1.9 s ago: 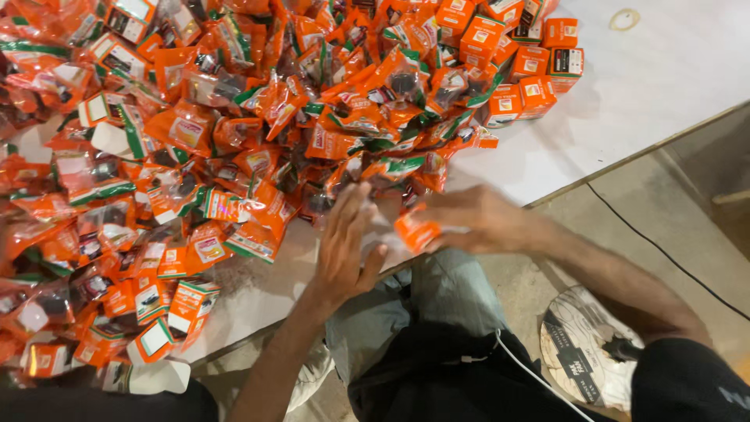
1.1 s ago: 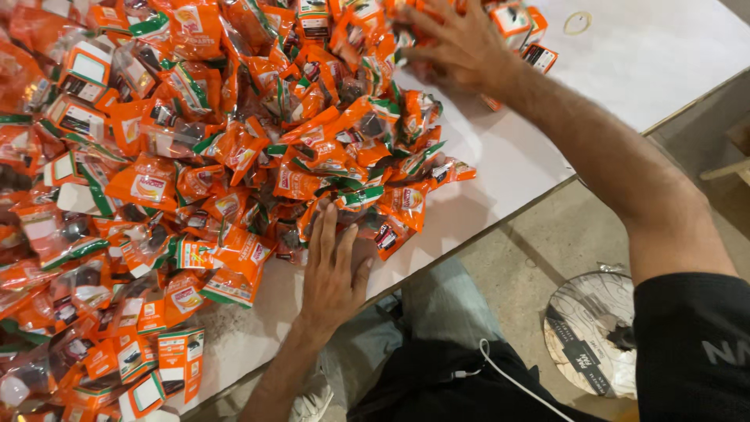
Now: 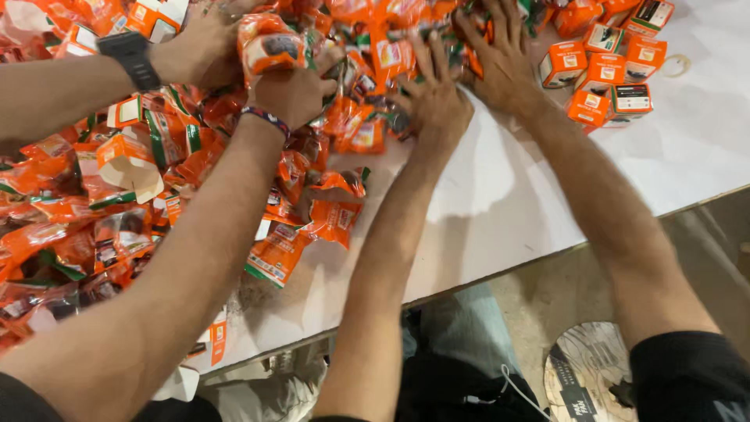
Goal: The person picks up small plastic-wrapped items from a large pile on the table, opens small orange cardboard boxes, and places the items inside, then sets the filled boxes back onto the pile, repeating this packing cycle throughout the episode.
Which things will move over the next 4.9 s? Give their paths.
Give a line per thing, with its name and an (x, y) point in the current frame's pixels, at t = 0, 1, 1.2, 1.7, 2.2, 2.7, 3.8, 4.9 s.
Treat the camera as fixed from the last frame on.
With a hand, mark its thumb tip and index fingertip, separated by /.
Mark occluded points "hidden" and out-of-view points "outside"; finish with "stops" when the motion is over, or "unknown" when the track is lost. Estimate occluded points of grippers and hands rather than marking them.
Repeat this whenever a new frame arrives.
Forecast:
small orange box with white flap: hidden hidden hidden hidden hidden hidden (378, 215) (400, 182)
heap of orange plastic packets: (393, 53) (330, 89) (315, 84) (316, 95) (343, 83) (331, 88) (292, 99) (292, 99)
left hand: (456, 81)/(430, 25) (362, 139)/(286, 106) (366, 91)/(294, 63) (200, 347)/(132, 368) (248, 111)/(272, 71) (367, 132)/(399, 100) (290, 174)/(255, 140) (421, 200)/(397, 156)
right hand: (451, 76)/(459, 13) (376, 160)/(369, 79) (386, 109)/(379, 40) (382, 103)/(389, 44) (313, 239)/(282, 198) (340, 214)/(309, 174) (382, 224)/(361, 203) (423, 177)/(416, 152)

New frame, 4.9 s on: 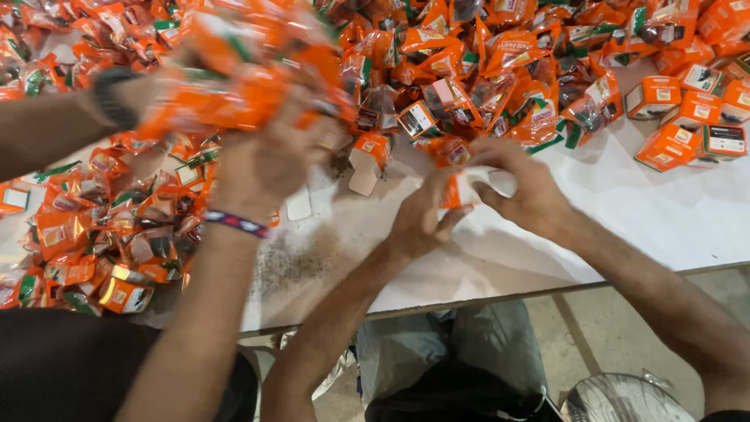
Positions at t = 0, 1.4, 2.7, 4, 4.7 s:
small orange box with white flap: (456, 190) (339, 174) (460, 211) (427, 224) (436, 227)
orange plastic-wrapped item: hidden hidden (405, 194) (410, 216) hidden
left hand: (473, 211)/(456, 165) (270, 175)/(231, 137) (381, 185)/(417, 159) (427, 215)/(431, 204) (423, 234)/(437, 210)
right hand: (480, 188)/(479, 163) (337, 196)/(330, 158) (462, 237)/(459, 194) (436, 250)/(438, 207) (444, 252)/(442, 227)

